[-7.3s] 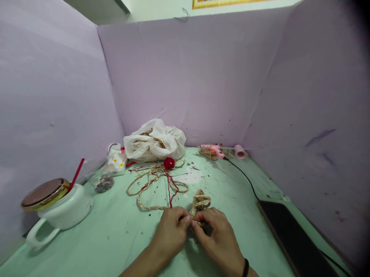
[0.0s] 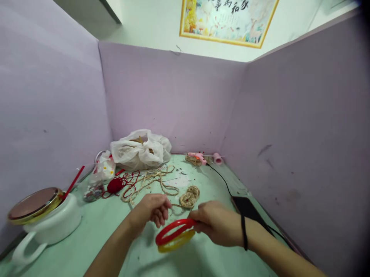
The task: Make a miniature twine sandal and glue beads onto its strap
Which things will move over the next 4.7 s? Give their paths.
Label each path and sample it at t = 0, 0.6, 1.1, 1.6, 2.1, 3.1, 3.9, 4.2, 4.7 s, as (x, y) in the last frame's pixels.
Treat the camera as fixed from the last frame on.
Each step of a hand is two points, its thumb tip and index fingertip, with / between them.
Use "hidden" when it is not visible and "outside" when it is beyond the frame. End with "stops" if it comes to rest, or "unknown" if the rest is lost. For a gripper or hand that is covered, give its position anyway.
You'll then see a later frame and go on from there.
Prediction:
miniature twine sandal: (190, 197) (190, 197) (189, 197) (202, 195) (203, 191) (190, 202) (187, 199) (187, 202) (184, 195)
red and yellow handled scissors: (180, 232) (162, 201) (162, 203) (151, 203) (179, 250) (172, 252) stops
left hand: (169, 196)/(171, 206) (175, 200)/(167, 197) (172, 196)/(165, 205) (151, 207)/(149, 196) (176, 250)/(177, 250) (179, 209)/(176, 215) (179, 206)/(174, 213) (179, 206)/(173, 216) (179, 203)/(176, 211)
right hand: (197, 228)/(196, 233) (199, 176)/(197, 172) (192, 196)/(196, 188) (202, 191)/(203, 191) (200, 191)/(200, 190) (191, 195)/(187, 194) (194, 213)/(184, 192) (192, 213)/(182, 193) (191, 203)/(186, 191)

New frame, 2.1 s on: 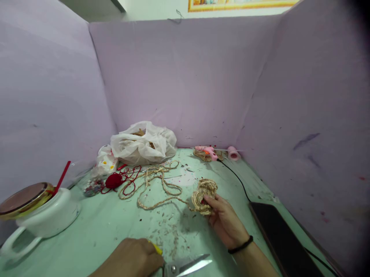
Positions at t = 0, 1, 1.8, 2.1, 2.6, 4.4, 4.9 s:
miniature twine sandal: (204, 196) (187, 209) (182, 206) (181, 211) (178, 200) (191, 199) (221, 183)
red and yellow handled scissors: (171, 268) (161, 269) (161, 269) (161, 269) (161, 269) (161, 269) (162, 245)
long braided twine cord: (155, 185) (151, 182) (149, 181) (144, 181) (148, 180) (149, 183) (153, 180)
left hand: (163, 271)/(165, 270) (174, 215)/(171, 221) (172, 213)/(168, 220) (172, 214)/(166, 223) (173, 209)/(172, 217) (169, 213)/(172, 203) unknown
right hand: (202, 195)/(202, 194) (189, 200)/(186, 197) (188, 227)/(179, 196) (185, 227)/(176, 197) (185, 213)/(181, 195) (182, 207)/(190, 200) (214, 188)/(220, 188)

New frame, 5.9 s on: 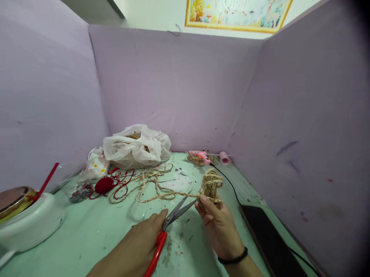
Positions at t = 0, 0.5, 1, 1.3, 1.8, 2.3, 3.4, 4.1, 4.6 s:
miniature twine sandal: (210, 189) (203, 193) (198, 194) (197, 195) (197, 195) (197, 195) (189, 203) (179, 218) (176, 240)
red and yellow handled scissors: (163, 231) (164, 230) (164, 224) (164, 223) (165, 225) (164, 223) (101, 218) stops
left hand: (168, 235)/(173, 213) (167, 231)/(172, 214) (159, 229)/(169, 213) (158, 228)/(168, 213) (159, 231)/(170, 213) (156, 229)/(169, 210) (98, 214)/(101, 211) (168, 228)/(169, 226) (166, 231)/(174, 232)
right hand: (202, 196)/(206, 191) (196, 201)/(197, 199) (190, 205)/(191, 192) (189, 206)/(191, 193) (188, 206)/(191, 195) (188, 208)/(191, 197) (183, 210)/(188, 209) (169, 225)/(176, 210) (179, 223)/(174, 222)

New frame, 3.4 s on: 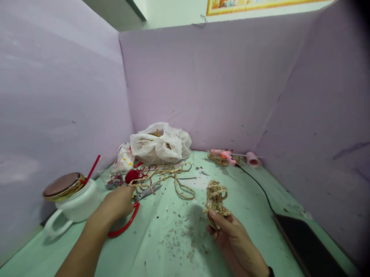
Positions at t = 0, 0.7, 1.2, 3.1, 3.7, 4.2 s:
miniature twine sandal: (216, 203) (206, 216) (203, 238) (218, 219) (217, 221) (220, 222)
red and yellow handled scissors: (132, 205) (133, 204) (133, 204) hidden (185, 233) (186, 232)
left hand: (129, 202)/(132, 199) (194, 224)/(195, 222) (191, 227)/(200, 230) unknown
right hand: (211, 209)/(214, 209) (196, 222)/(201, 208) (205, 222)/(199, 219) (215, 206)/(214, 206) (213, 209)/(212, 213) (215, 209)/(215, 211)

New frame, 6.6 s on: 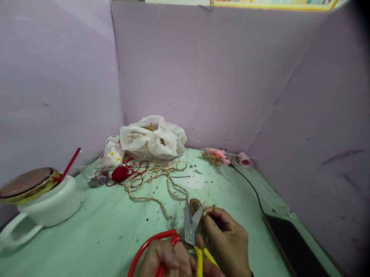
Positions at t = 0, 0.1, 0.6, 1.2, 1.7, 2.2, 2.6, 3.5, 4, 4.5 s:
miniature twine sandal: (199, 210) (198, 211) (201, 217) (216, 211) (202, 226) (207, 234) (203, 236) (206, 239) (199, 230) (201, 236)
red and yellow handled scissors: (183, 244) (184, 246) (177, 237) (145, 203) (121, 208) stops
right hand: (204, 213)/(202, 213) (203, 215)/(200, 214) (205, 215)/(202, 215) (219, 203)/(220, 201) (202, 215)/(201, 209) (198, 219)/(198, 219) (197, 222)/(197, 222) (199, 225)/(197, 223) (198, 224)/(196, 227) (199, 228)/(198, 231)

